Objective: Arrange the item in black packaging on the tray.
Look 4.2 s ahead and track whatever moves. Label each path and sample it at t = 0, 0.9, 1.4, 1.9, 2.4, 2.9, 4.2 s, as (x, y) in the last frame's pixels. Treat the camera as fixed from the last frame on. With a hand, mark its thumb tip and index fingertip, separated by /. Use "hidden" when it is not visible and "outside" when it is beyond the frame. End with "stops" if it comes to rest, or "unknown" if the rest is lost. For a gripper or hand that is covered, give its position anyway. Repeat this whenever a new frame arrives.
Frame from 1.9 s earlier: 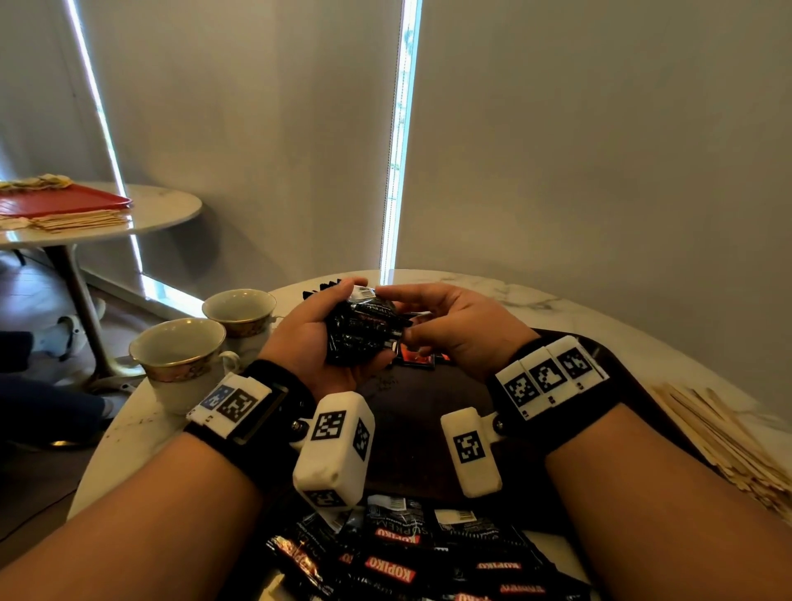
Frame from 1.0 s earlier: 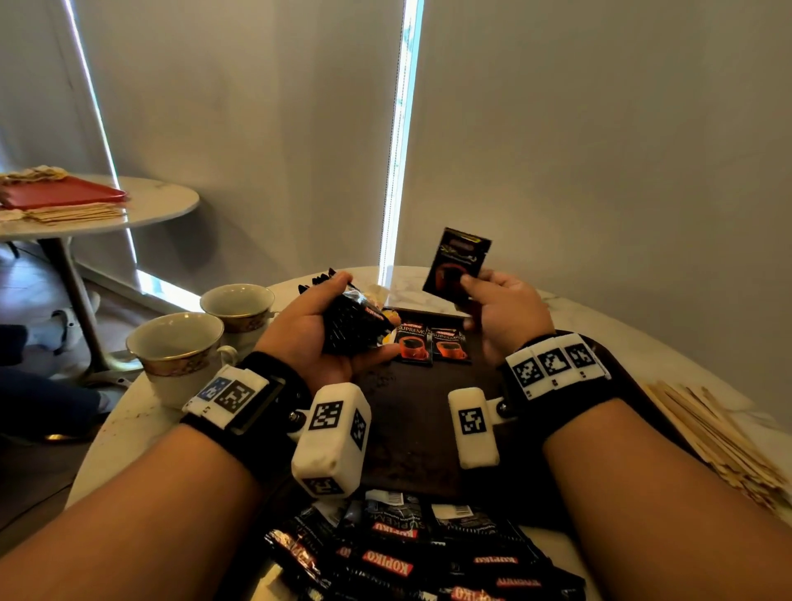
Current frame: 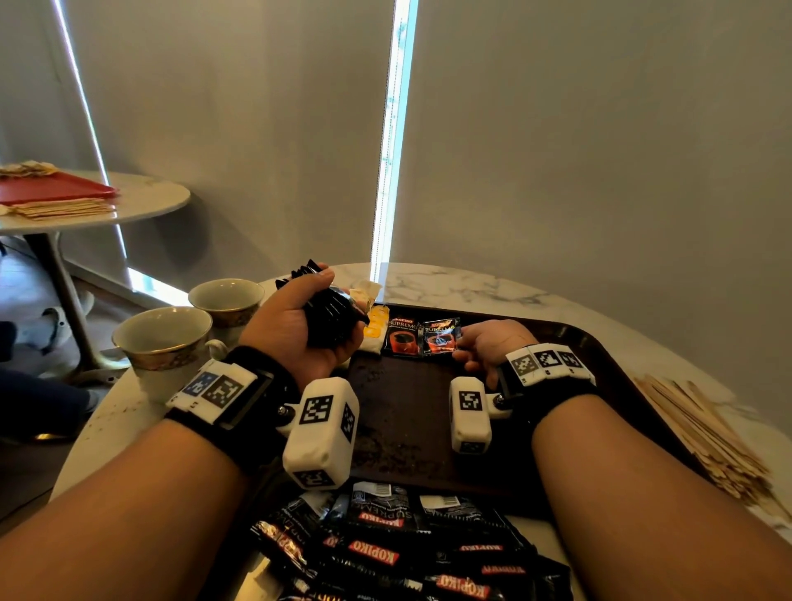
stack of black coffee sachets: (329, 313) (335, 317) (339, 319) (343, 329) stops
black Kopiko coffee sachet: hidden hidden (350, 295) (366, 300) (418, 272) (408, 333) (403, 338)
left hand: (338, 273)/(349, 284) (336, 281)/(344, 279) (341, 285)/(361, 292) (352, 288)/(370, 302) (346, 277)/(361, 294) (350, 294)/(358, 303) (352, 290)/(363, 304)
right hand: (464, 343)/(457, 346) (443, 324)/(438, 340) (418, 310)/(401, 280) (388, 300)/(375, 284) (426, 292)/(423, 287) (425, 345)/(423, 338) (422, 318)/(420, 319)

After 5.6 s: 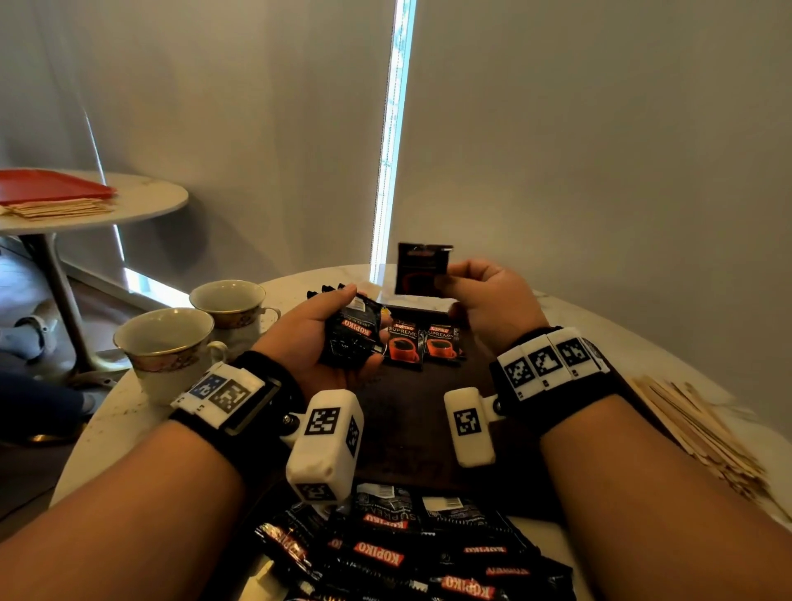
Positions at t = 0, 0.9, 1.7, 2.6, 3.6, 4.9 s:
stack of black coffee sachets: (351, 331) (349, 332) (351, 332) (349, 333) (345, 343) (363, 360)
black Kopiko coffee sachet: (422, 270) (448, 344) (442, 349) stops
black Kopiko coffee sachet: hidden hidden hidden (368, 309) (425, 290) (405, 346)
left hand: (364, 285)/(390, 311) (362, 291)/(379, 304) (354, 280)/(369, 288) (354, 297)/(380, 307) (368, 315)/(372, 307) (380, 336)/(390, 326)
right hand: (435, 279)/(436, 279) (460, 349)/(462, 347) (462, 335)/(457, 328) (402, 324)/(380, 292) (433, 310)/(436, 306) (427, 345)/(429, 350)

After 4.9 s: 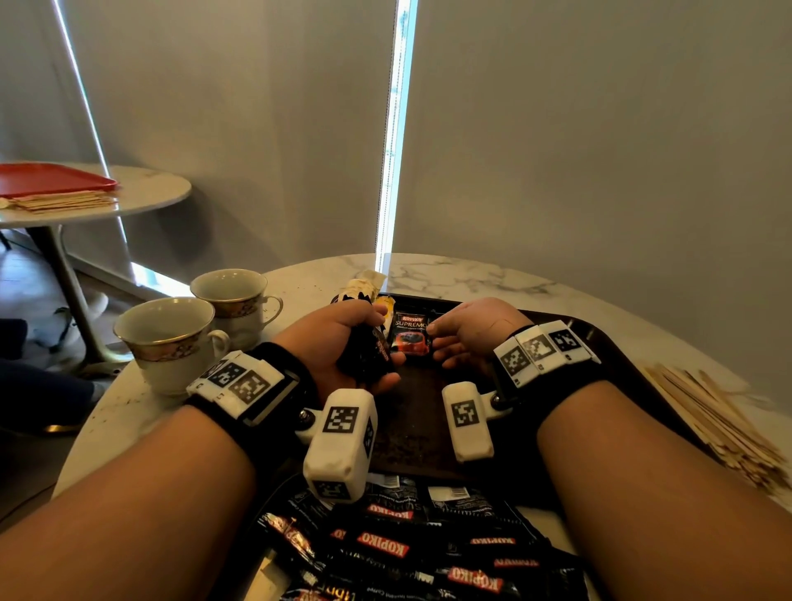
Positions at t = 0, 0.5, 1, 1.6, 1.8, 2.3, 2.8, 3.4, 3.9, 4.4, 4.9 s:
stack of black coffee sachets: (366, 348) (364, 347) (364, 330) (358, 330) (363, 328) (360, 329) (363, 340) (361, 340) (365, 337) (369, 336) (361, 331)
black Kopiko coffee sachet: hidden hidden (378, 305) (382, 297) (401, 273) (468, 320) (454, 337) (450, 340) (452, 341) (454, 341) (453, 349)
left hand: (384, 324)/(394, 314) (382, 323)/(393, 313) (374, 301)/(396, 309) (376, 295)/(397, 308) (377, 282)/(401, 300) (374, 286)/(394, 301) (367, 279)/(388, 297) (380, 298)/(390, 306) (367, 316)/(386, 298) (370, 317)/(390, 298) (374, 302)/(392, 311)
right hand: (432, 333)/(434, 338) (433, 323)/(435, 335) (426, 311)/(405, 281) (404, 301)/(385, 286) (424, 281)/(417, 276) (481, 336)/(479, 332) (476, 347)/(472, 346) (476, 350)/(469, 345) (476, 348)/(474, 348) (481, 336)/(482, 341) (428, 311)/(407, 277)

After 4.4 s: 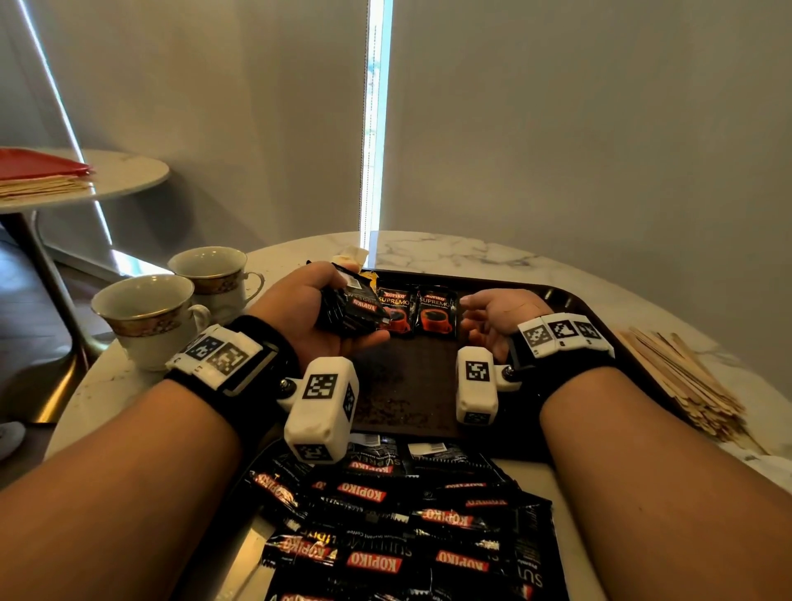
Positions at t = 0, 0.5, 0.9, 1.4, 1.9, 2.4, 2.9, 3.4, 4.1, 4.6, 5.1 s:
stack of black coffee sachets: (350, 307) (341, 301) (339, 301) (331, 296) (328, 295) (331, 298) (339, 299) (352, 307) (355, 317) (330, 306) (336, 327)
black Kopiko coffee sachet: hidden (364, 278) (360, 274) (403, 265) (392, 317) stops
black Kopiko coffee sachet: hidden hidden hidden hidden hidden hidden hidden (367, 287) (401, 263) (451, 278) (441, 312)
left hand: (350, 288)/(369, 269) (352, 272)/(372, 282) (351, 267)/(371, 282) (340, 248)/(357, 261) (339, 248)/(354, 262) (343, 250)/(354, 264) (338, 274)/(370, 260) (358, 274)/(380, 259) (369, 264)/(399, 281) (350, 268)/(355, 273) (352, 310)/(369, 293)
right hand: (462, 306)/(462, 311) (406, 279)/(384, 246) (390, 287)/(365, 264) (417, 285)/(419, 284) (415, 327)/(416, 334) (432, 293)/(428, 294) (420, 290)/(417, 288) (411, 303)/(392, 269) (416, 277)/(410, 268) (462, 301)/(454, 294) (462, 324)/(461, 317)

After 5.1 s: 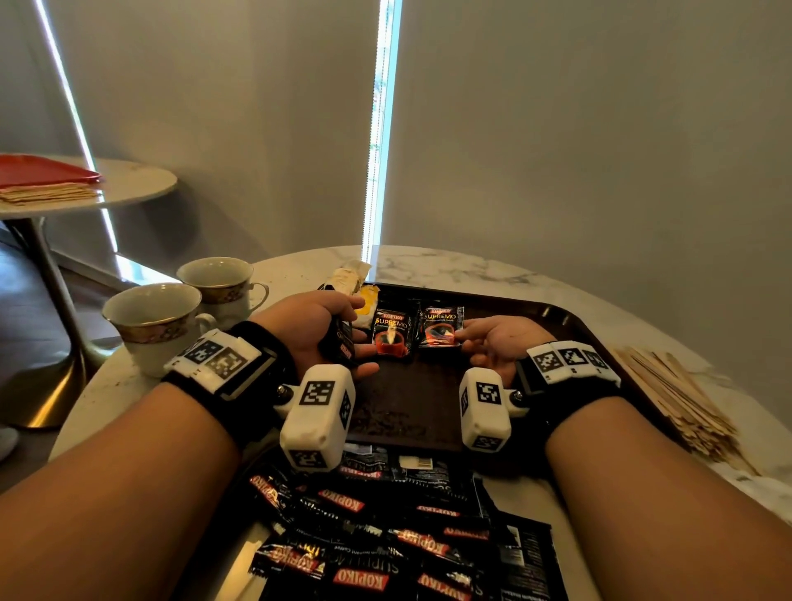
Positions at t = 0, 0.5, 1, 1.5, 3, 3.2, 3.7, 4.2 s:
stack of black coffee sachets: (338, 338) (341, 343) (340, 342) (340, 345) (340, 345) (340, 346) (339, 339) (346, 313)
black Kopiko coffee sachet: (441, 327) (435, 332) (435, 333) (434, 338) (426, 340) stops
left hand: (354, 322)/(371, 307) (358, 324)/(375, 311) (356, 324)/(374, 310) (357, 326)/(374, 312) (357, 325)/(371, 311) (360, 326)/(373, 310) (360, 314)/(371, 302) (340, 285)/(366, 275)
right hand: (460, 339)/(460, 331) (457, 339)/(454, 337) (463, 321)/(457, 332) (466, 317)/(460, 331) (438, 244)/(453, 299) (437, 236)/(446, 289) (451, 233)/(454, 283) (386, 303)/(368, 269)

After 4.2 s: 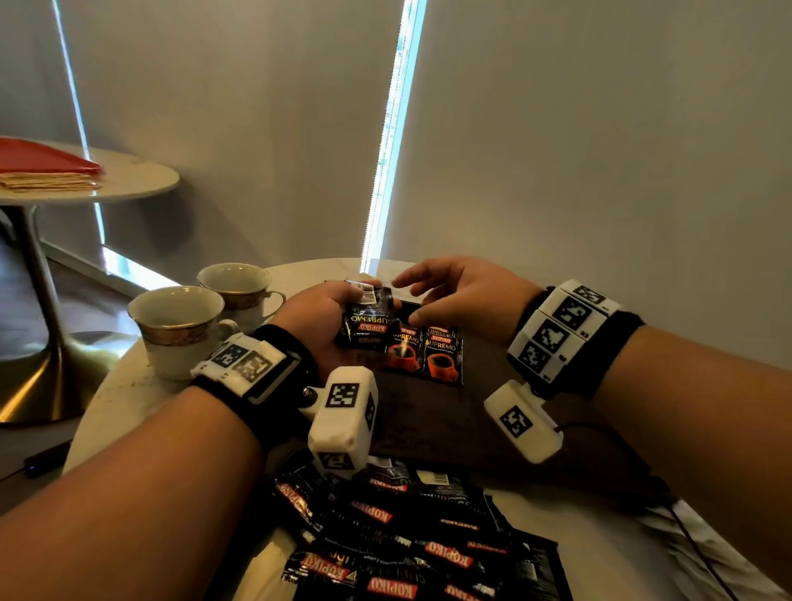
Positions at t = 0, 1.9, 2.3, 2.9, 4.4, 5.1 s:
stack of black coffee sachets: (363, 327) (354, 355) (356, 356) (354, 353) (363, 333) (362, 355)
black Kopiko coffee sachet: (372, 310) (401, 353) (400, 354) (402, 364) stops
black Kopiko coffee sachet: hidden hidden hidden hidden (372, 322) (458, 319)
left hand: (360, 300)/(384, 291) (367, 340)/(383, 342) (365, 343)/(382, 342) (361, 339)/(379, 338) (362, 313)/(377, 313) (371, 330)/(391, 338)
right hand: (408, 321)/(393, 287) (428, 333)/(425, 331) (432, 326)/(431, 330) (439, 328)/(443, 338) (386, 358)/(376, 320) (473, 299)/(469, 298)

